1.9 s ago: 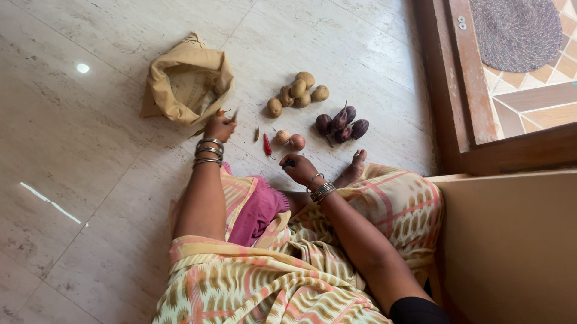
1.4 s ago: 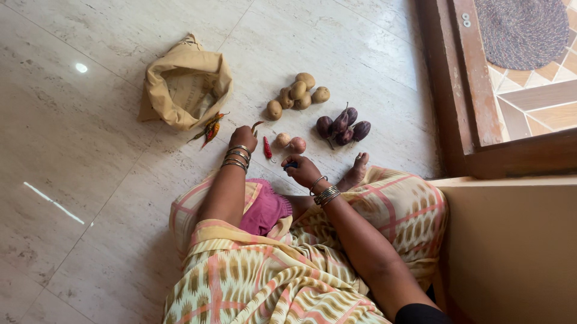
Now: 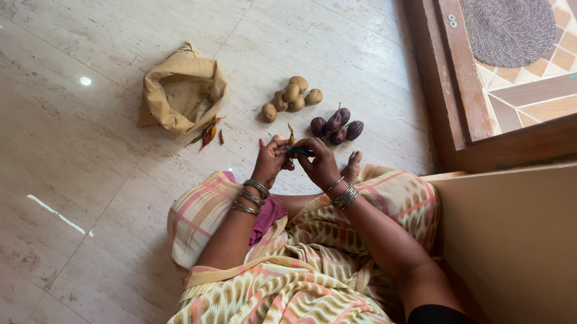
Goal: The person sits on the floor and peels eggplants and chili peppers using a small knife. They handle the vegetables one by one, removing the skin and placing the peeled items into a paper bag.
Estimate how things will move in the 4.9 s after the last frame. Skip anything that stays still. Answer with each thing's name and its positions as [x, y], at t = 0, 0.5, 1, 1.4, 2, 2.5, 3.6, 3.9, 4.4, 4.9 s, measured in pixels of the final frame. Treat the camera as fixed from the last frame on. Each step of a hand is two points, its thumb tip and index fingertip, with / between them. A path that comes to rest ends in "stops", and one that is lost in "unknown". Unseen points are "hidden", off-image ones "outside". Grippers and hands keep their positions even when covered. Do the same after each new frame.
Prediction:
small dark blue cloth: [300, 151] [307, 137] [301, 148] [306, 142] [306, 141] [297, 149] [302, 146] stops
right hand: [298, 154]/[298, 145] [306, 140]/[308, 132] [299, 151]/[300, 143] [302, 144]/[305, 136] [305, 143]/[306, 135] [296, 152]/[296, 144] [299, 148]/[299, 140] stops

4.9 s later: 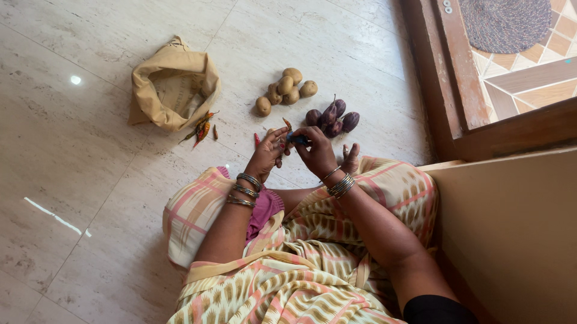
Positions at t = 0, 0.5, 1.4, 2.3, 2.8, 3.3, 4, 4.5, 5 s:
small dark blue cloth: [298, 140] [296, 140] [297, 139] [297, 140] [297, 141] [296, 141] [291, 149] [301, 140] [298, 146]
left hand: [285, 144]/[288, 129] [288, 145]/[294, 134] [285, 143]/[292, 132] [286, 142]/[289, 132] [287, 143]/[288, 131] [289, 146]/[292, 137] [285, 145]/[287, 134] [289, 152]/[293, 143] [286, 148]/[289, 138]
right hand: [296, 142]/[295, 134] [294, 143]/[295, 135] [295, 141]/[296, 132] [294, 143]/[294, 133] [292, 144]/[293, 135] [293, 145]/[294, 135] [289, 152]/[288, 143] [298, 142]/[299, 133] [294, 149]/[294, 140]

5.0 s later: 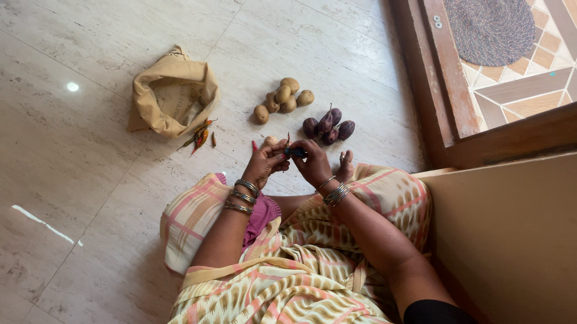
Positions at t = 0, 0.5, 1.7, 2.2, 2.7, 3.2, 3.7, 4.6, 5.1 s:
yellow-green chili pepper: [288, 148] [287, 145] [283, 149] [286, 158] [283, 152] [281, 152] [287, 159] [287, 157] [273, 141]
left hand: [284, 154]/[286, 145] [285, 155]/[288, 147] [284, 156]/[288, 151] [286, 162]/[293, 156] [283, 156]/[285, 150] [283, 155]/[284, 148] [289, 159]/[291, 153] [288, 158]/[290, 150] [271, 145]/[270, 136]

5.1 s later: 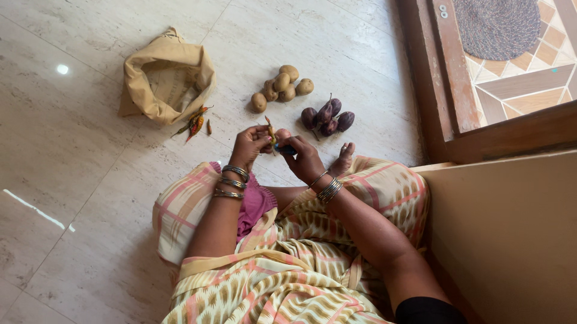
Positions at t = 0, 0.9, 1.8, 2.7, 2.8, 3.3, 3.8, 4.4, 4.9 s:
yellow-green chili pepper: [271, 133] [261, 144] stops
bunch of withered chilies: [195, 123] [195, 123] [208, 120] [208, 110] [213, 109] [192, 108] [86, 190] [78, 231] [72, 263]
small dark blue cloth: [285, 149] [286, 167] [283, 165] [289, 173] stops
left hand: [269, 137]/[269, 128] [234, 134]/[232, 127] [209, 131]/[209, 123] [211, 111]/[205, 105] [215, 112]/[210, 105] [194, 112]/[190, 104] [95, 188]/[87, 186] [70, 257]/[54, 271] [117, 161]/[110, 164]
right hand: [283, 152]/[282, 144] [284, 170]/[282, 165] [282, 169]/[281, 163] [290, 176]/[287, 170] [293, 176]/[287, 168] [292, 179]/[286, 162] [299, 174]/[289, 166] stops

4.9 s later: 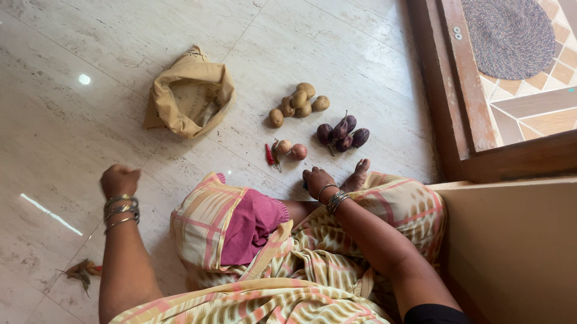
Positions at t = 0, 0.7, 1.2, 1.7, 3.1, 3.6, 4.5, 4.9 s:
bunch of potatoes: [298, 103] [298, 103] [303, 103] [296, 103] [256, 103] [203, 104] [214, 99] [214, 99]
tan bag: [191, 95] [191, 95] [191, 95] [191, 95] [191, 95] [191, 95] [195, 97] [205, 94]
left hand: [140, 171]/[134, 174] [279, 131]/[272, 118] [286, 125]/[276, 106] [297, 132]/[284, 100] [256, 102]/[247, 96] [190, 104]/[197, 107] [193, 123]/[176, 104] [192, 122]/[178, 91]
right hand: [311, 184]/[306, 179] [310, 143]/[310, 126] [314, 123]/[308, 82] [311, 124]/[293, 96] [269, 125]/[258, 92] [210, 115]/[211, 90] [223, 113]/[231, 93] [241, 114]/[251, 96]

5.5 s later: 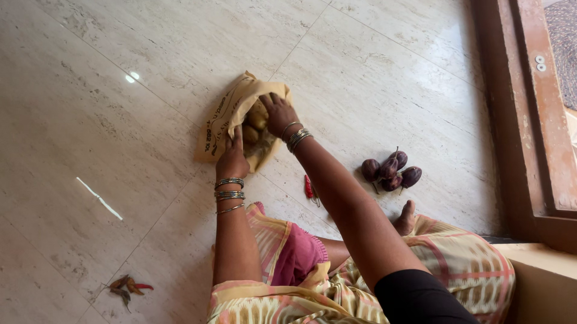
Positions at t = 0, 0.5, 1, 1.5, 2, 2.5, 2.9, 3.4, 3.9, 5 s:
pair of onions: [335, 180] [335, 180] [335, 180] [333, 169] [260, 147] [260, 147] [260, 147] [260, 147] [260, 147] hidden
bunch of purple eggplants: [390, 172] [390, 172] [390, 172] [390, 172] [390, 172] [390, 172] [391, 169] [388, 166] [376, 173] [252, 143]
left hand: [239, 162]/[232, 124] [251, 158]/[227, 125] [257, 144]/[242, 120] [306, 191]/[305, 175] [302, 195]/[292, 185] [307, 185]/[303, 172] [364, 187]/[358, 154] [387, 182]/[384, 143] [381, 162]/[375, 152] [238, 130]/[241, 128]
right hand: [273, 122]/[260, 98] [282, 163]/[271, 157] [329, 163]/[319, 152] [327, 175]/[326, 162] [279, 132]/[281, 121] [392, 155]/[387, 145] [401, 192]/[411, 149] [387, 189]/[388, 143] [375, 184]/[378, 148] [259, 142]/[269, 125]

